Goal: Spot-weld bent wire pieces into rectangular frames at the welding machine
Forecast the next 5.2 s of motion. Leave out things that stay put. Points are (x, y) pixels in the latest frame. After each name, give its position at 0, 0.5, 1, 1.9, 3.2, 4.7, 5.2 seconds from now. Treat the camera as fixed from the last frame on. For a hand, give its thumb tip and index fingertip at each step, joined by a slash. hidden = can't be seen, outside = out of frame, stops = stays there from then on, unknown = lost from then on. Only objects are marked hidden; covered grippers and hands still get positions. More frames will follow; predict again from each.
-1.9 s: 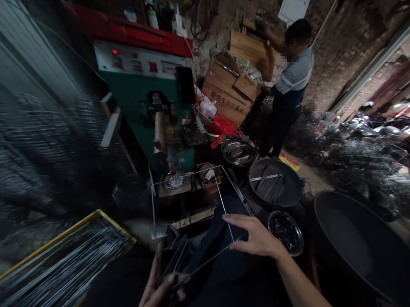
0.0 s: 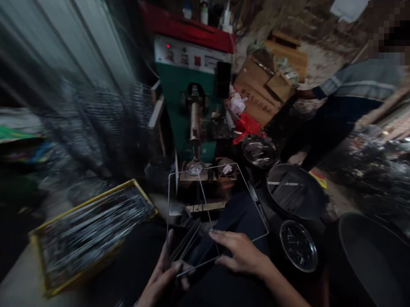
rectangular wire frame: (215, 215) (203, 215) (205, 208) (205, 201) (187, 144) (196, 226) (202, 204)
straight wire crossbar: (208, 211) (203, 215) (205, 207) (205, 198) (186, 141) (200, 225) (208, 209)
left hand: (180, 259)/(172, 235) (163, 271)/(159, 244) (166, 265)/(160, 238) (170, 250)/(164, 225) (166, 165)/(157, 156) (131, 202)/(148, 198) unknown
right hand: (217, 267)/(208, 234) (217, 261)/(203, 235) (220, 253)/(206, 230) (220, 242)/(206, 219) (200, 160)/(201, 150) (247, 227)/(244, 229) (288, 220)/(287, 221)

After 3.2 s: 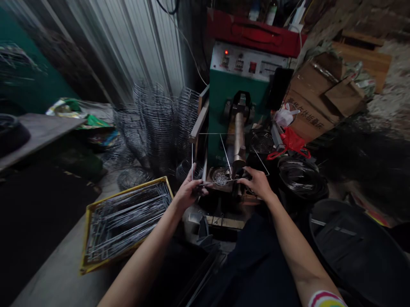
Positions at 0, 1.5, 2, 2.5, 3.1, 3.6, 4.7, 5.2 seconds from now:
rectangular wire frame: (227, 159) (223, 265) (226, 234) (228, 212) (230, 219) (225, 207) (230, 193) (228, 188)
straight wire crossbar: (226, 156) (231, 273) (241, 250) (249, 232) (241, 231) (228, 218) (225, 206) (223, 203)
small metal piece: hidden hidden hidden hidden (354, 301) (306, 251) (234, 190) (232, 184)
left hand: (203, 181)/(194, 167) (164, 222)/(179, 215) unknown
right hand: (238, 181)/(240, 168) (295, 302)/(287, 298) (349, 296)/(346, 296) outside (347, 290)/(348, 293) (306, 252)/(304, 249) (237, 188)/(236, 195) (234, 185)/(234, 191)

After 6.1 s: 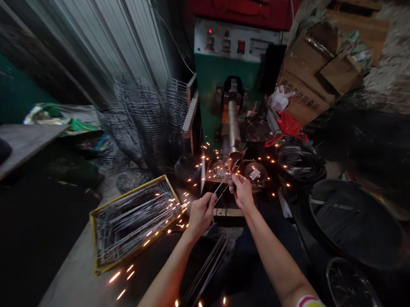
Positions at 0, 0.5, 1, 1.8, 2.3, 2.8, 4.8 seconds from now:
rectangular wire frame: (227, 179) (233, 173) (231, 177) (186, 294) (187, 296) (187, 296) hidden
left hand: (216, 197)/(218, 204) (221, 191)/(220, 200) (220, 186)/(221, 193) (56, 244)/(79, 237) (92, 237)/(95, 235) (98, 240)/(101, 239) unknown
right hand: (232, 175)/(233, 182) (238, 171)/(239, 179) (238, 170)/(238, 177) (223, 259)/(222, 261) (223, 261)/(223, 261) (230, 261)/(228, 259) (328, 220)/(332, 216)

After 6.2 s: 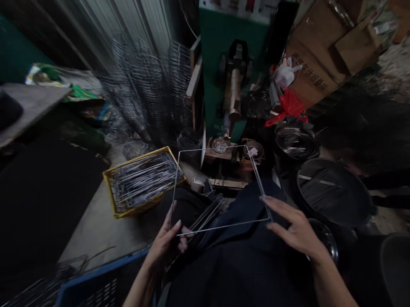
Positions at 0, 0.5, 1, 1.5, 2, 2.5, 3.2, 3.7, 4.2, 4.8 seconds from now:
rectangular wire frame: (218, 188) (230, 189) (230, 185) (233, 183) (234, 181) (233, 179) (233, 179) (234, 181) (234, 176) (233, 177)
straight wire crossbar: (259, 182) (228, 189) (237, 183) (233, 181) (234, 179) stops
left hand: (184, 222)/(173, 205) (198, 219)/(187, 203) (197, 215)/(187, 199) (198, 218)/(187, 200) (198, 216)/(188, 198) (198, 214)/(189, 196) (202, 214)/(190, 196) (205, 215)/(193, 195) (185, 199)/(199, 204) (188, 195)/(195, 203)
right hand: (269, 223)/(264, 201) (232, 224)/(225, 204) (241, 220)/(236, 201) (239, 228)/(231, 207) (242, 226)/(232, 206) (242, 224)/(232, 203) stops

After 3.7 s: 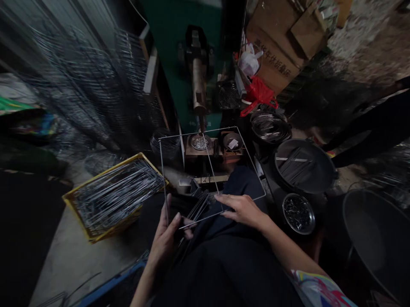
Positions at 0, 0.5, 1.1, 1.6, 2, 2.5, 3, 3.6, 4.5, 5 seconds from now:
rectangular wire frame: (211, 175) (210, 171) (210, 172) (210, 173) (220, 165) (206, 141) (193, 117) (186, 112) (200, 157) (194, 185)
straight wire crossbar: (212, 171) (212, 169) (211, 171) (210, 171) (220, 163) (208, 143) (191, 111) (195, 128) (203, 158) (203, 170)
left hand: (185, 215)/(171, 198) (160, 204)/(178, 206) (163, 199)/(173, 205) (166, 199)/(175, 205) (179, 191)/(183, 196) (177, 169)/(173, 159) (169, 140)/(162, 132) (166, 135)/(159, 129) (169, 187)/(163, 172) unknown
right hand: (224, 214)/(214, 196) (224, 213)/(213, 196) (223, 214)/(212, 197) (222, 214)/(211, 197) (226, 200)/(217, 186) (215, 155)/(213, 147) (197, 125)/(201, 129) unknown

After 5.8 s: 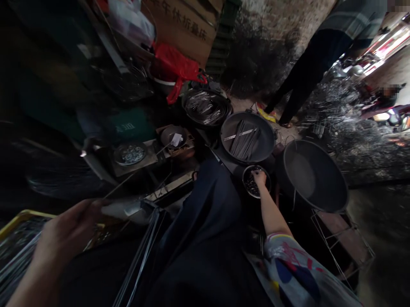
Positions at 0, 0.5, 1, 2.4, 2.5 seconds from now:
rectangular wire frame: (138, 183) (138, 184) (105, 193) (69, 177) (67, 176)
straight wire crossbar: (130, 199) (145, 191) (117, 202) (69, 196) (67, 196)
small metal piece: hidden (246, 167) (174, 163) (78, 168) (76, 167)
left hand: (105, 205)/(108, 205) (98, 210)/(109, 208) (68, 223)/(89, 220) (42, 219)/(65, 215) (40, 219)/(64, 213)
right hand: (253, 172)/(253, 172) (242, 165)/(243, 165) (174, 166)/(174, 164) (76, 170)/(92, 173) (75, 169)/(91, 171)

